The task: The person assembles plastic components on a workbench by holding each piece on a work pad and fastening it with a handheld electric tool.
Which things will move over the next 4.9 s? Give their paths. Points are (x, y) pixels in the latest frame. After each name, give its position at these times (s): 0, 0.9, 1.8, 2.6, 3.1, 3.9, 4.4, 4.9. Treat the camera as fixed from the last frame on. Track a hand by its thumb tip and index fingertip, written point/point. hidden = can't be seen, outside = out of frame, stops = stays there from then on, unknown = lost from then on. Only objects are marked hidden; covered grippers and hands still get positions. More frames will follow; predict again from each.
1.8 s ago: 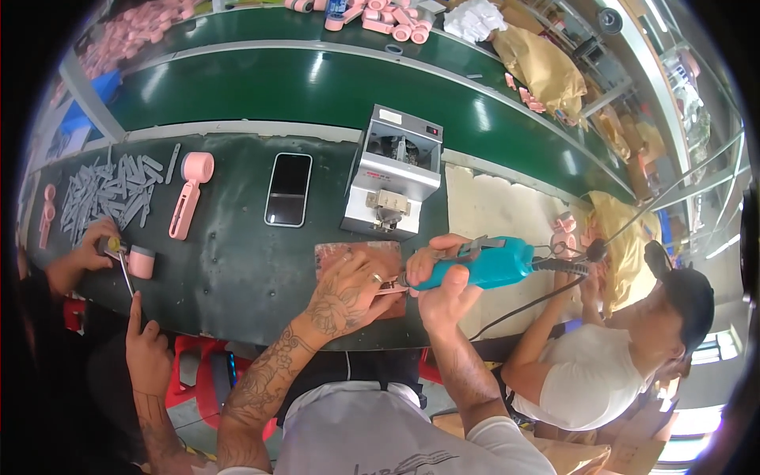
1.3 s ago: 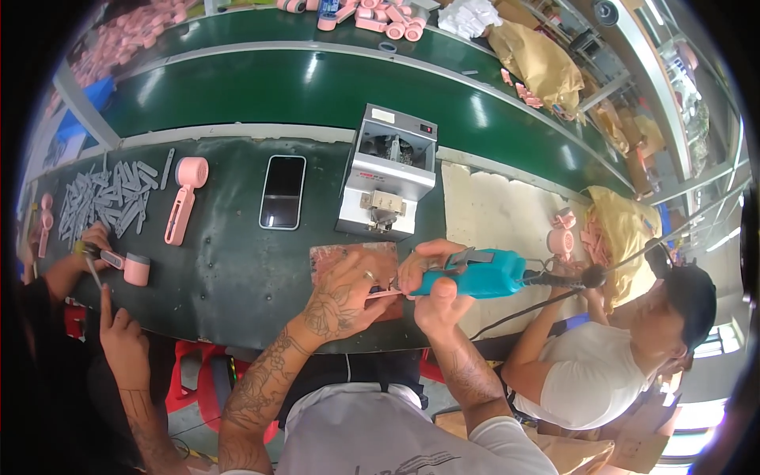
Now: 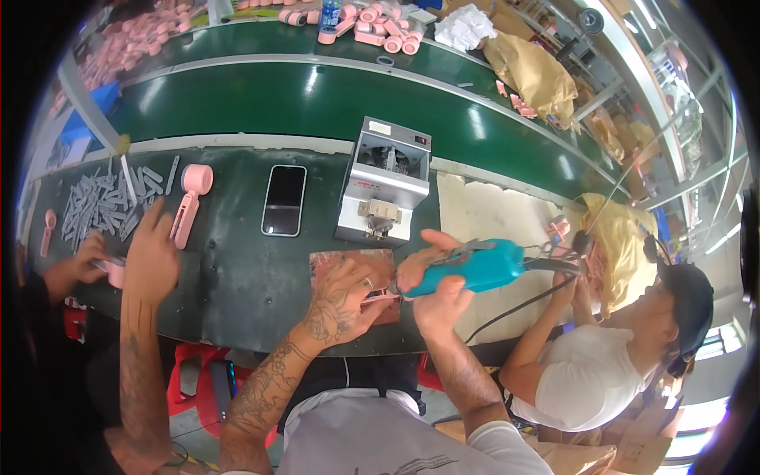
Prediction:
teal electric screwdriver: (475, 268) (460, 213) (446, 221) (478, 248) (467, 263) (499, 330) (492, 349) (497, 355)
pink handheld fan housing: (384, 293) (391, 278) (391, 278) (395, 274) (390, 280) (293, 245) (201, 189) (118, 269)
pink handheld fan housing: hidden (480, 253) (480, 253) (480, 253) (480, 253) (480, 253) (480, 253) (500, 251)
left hand: (385, 300)/(383, 284) (389, 291)/(378, 263) (389, 291)/(372, 270) (380, 285)/(383, 265) (380, 291)/(383, 269) (262, 263)/(273, 252) (216, 179)/(213, 169) (484, 270)/(471, 254)
right hand: (449, 283)/(423, 242) (425, 215)/(415, 202) (417, 230)/(412, 227) (446, 252)/(432, 228) (430, 270)/(422, 256) (500, 344)/(465, 311) (464, 359)/(455, 330) (468, 369)/(465, 336)

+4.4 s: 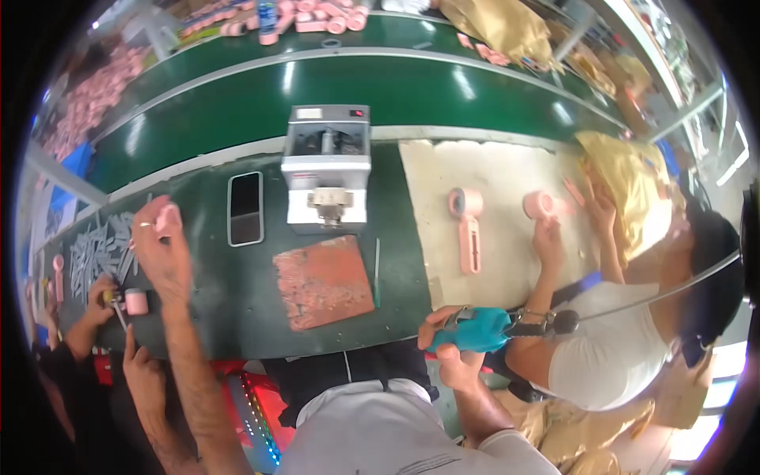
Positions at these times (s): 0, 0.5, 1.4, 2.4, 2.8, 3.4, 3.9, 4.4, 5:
teal electric screwdriver: (475, 331) (482, 337) (412, 169) (403, 204) (400, 210) (388, 180) (365, 181) (415, 230) (403, 229)
pink handheld fan housing: (166, 221) (107, 312) stops
pink handheld fan housing: (468, 226) (468, 213) (345, 262) (361, 266) (358, 268) (358, 265) (349, 268) (354, 267) (348, 268)
left hand: (169, 211)/(166, 202) (468, 238)/(452, 222) (348, 278)/(344, 258) (358, 279)/(345, 252) (361, 281)/(340, 262) (354, 278)/(337, 256) (346, 280)/(339, 258) (346, 281)/(347, 256) (347, 283)/(349, 266)
right hand: (440, 348)/(432, 313) (447, 358)/(444, 318) (394, 176)/(374, 174) (367, 222)/(366, 200) (362, 223)/(363, 215) (343, 191)/(344, 186) (323, 197)/(328, 186) (375, 250)/(368, 226) (369, 254)/(365, 243)

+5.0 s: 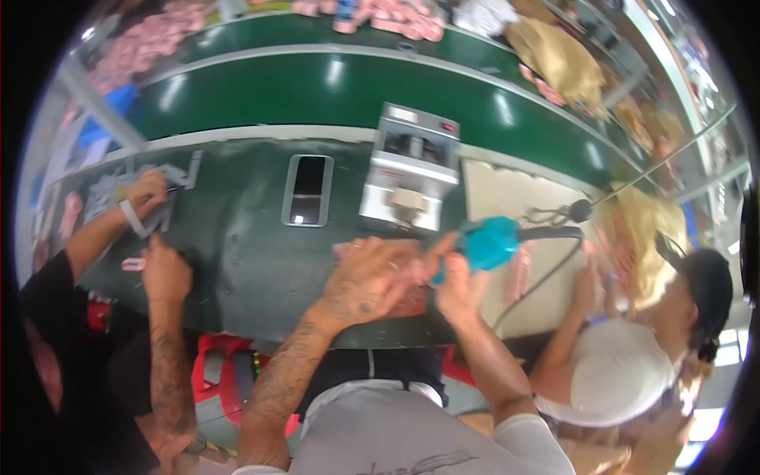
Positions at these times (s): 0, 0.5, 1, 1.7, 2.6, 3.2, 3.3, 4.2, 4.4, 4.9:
teal electric screwdriver: (484, 246) (523, 332) (514, 354) (542, 270) (503, 219) (486, 225) (486, 226) (511, 234) (504, 253) (495, 253)
pink handheld fan housing: (413, 270) (246, 189) (236, 187) stops
pink handheld fan housing: (519, 272) (519, 272) (532, 253) (440, 281) (425, 272) (419, 270) (419, 271) (425, 274) (421, 269) (418, 269)
left hand: (410, 284)/(414, 268) (229, 199)/(235, 186) (529, 284)/(513, 266) (415, 282)/(411, 268) (420, 283)/(417, 255) (417, 284)/(410, 262) (416, 283)/(407, 263) (412, 278)/(412, 256) stops
right hand: (455, 262)/(441, 251) (512, 354)/(480, 320) (493, 375)/(468, 337) (521, 287)/(487, 249) (470, 224)/(456, 206) (452, 230)/(445, 228) (450, 229)/(445, 229) (475, 236)/(457, 217) (474, 259)/(458, 235) (462, 262)/(451, 253)

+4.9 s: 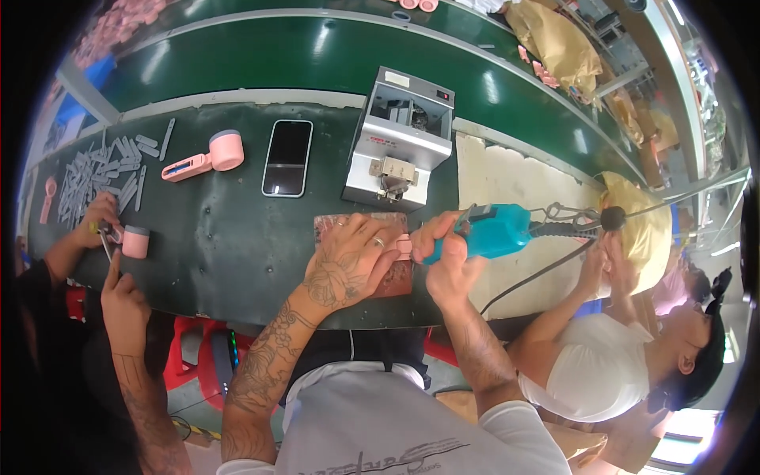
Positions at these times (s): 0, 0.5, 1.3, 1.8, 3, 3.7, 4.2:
teal electric screwdriver: (487, 233) (552, 246) (496, 189) (473, 191) (494, 180) (489, 181) (494, 187)
pink handheld fan housing: (401, 247) (401, 273) (210, 141) (194, 142) stops
left hand: (391, 256)/(398, 234) (360, 282)/(372, 260) (207, 162)/(209, 139) (244, 170)/(243, 168) (261, 170)/(255, 171) (266, 176)/(258, 186) (271, 179)/(261, 192)
right hand: (451, 241)/(438, 231) (559, 246)/(518, 216) (473, 181)/(473, 174) (446, 188)/(454, 173) (475, 172)/(475, 156) (462, 178)/(467, 160) (468, 181)/(468, 170)

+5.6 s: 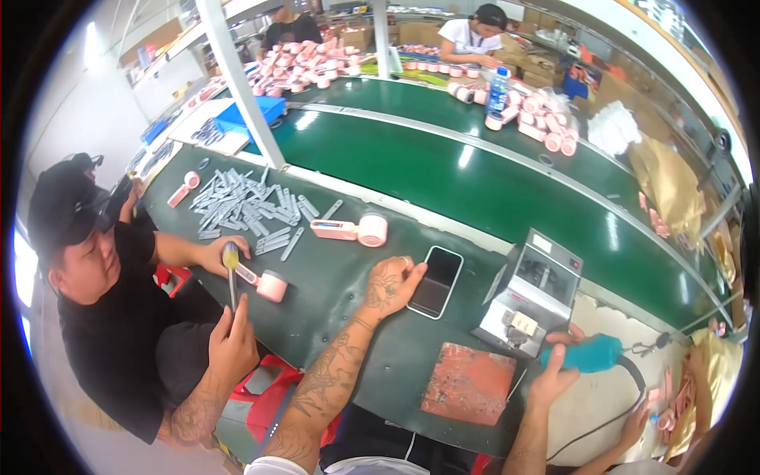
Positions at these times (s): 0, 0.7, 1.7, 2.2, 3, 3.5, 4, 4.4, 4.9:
left hand: (422, 266)/(406, 279) (415, 259)/(407, 263) (415, 260)/(405, 265) (415, 260)/(405, 265) (414, 260)/(404, 264) (415, 261)/(406, 265) (416, 260)/(407, 264) (415, 264)/(407, 266) (405, 261)/(395, 264)

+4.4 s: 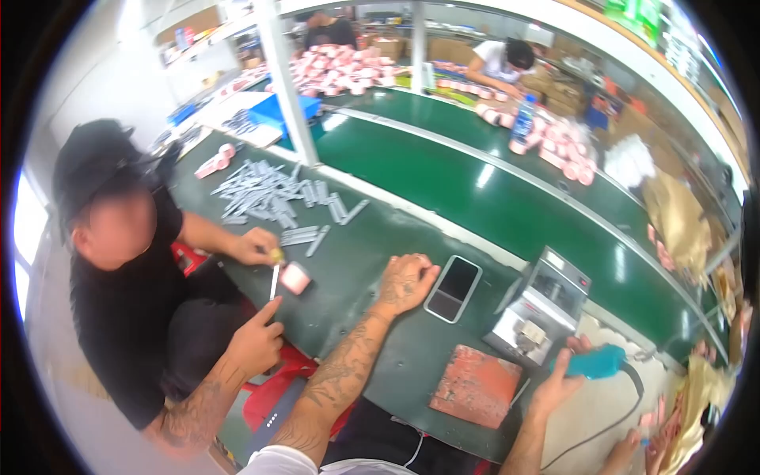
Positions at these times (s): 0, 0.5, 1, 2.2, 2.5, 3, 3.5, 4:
right hand: (567, 350)/(583, 338) (552, 350)/(573, 335) (555, 351)/(575, 337) stops

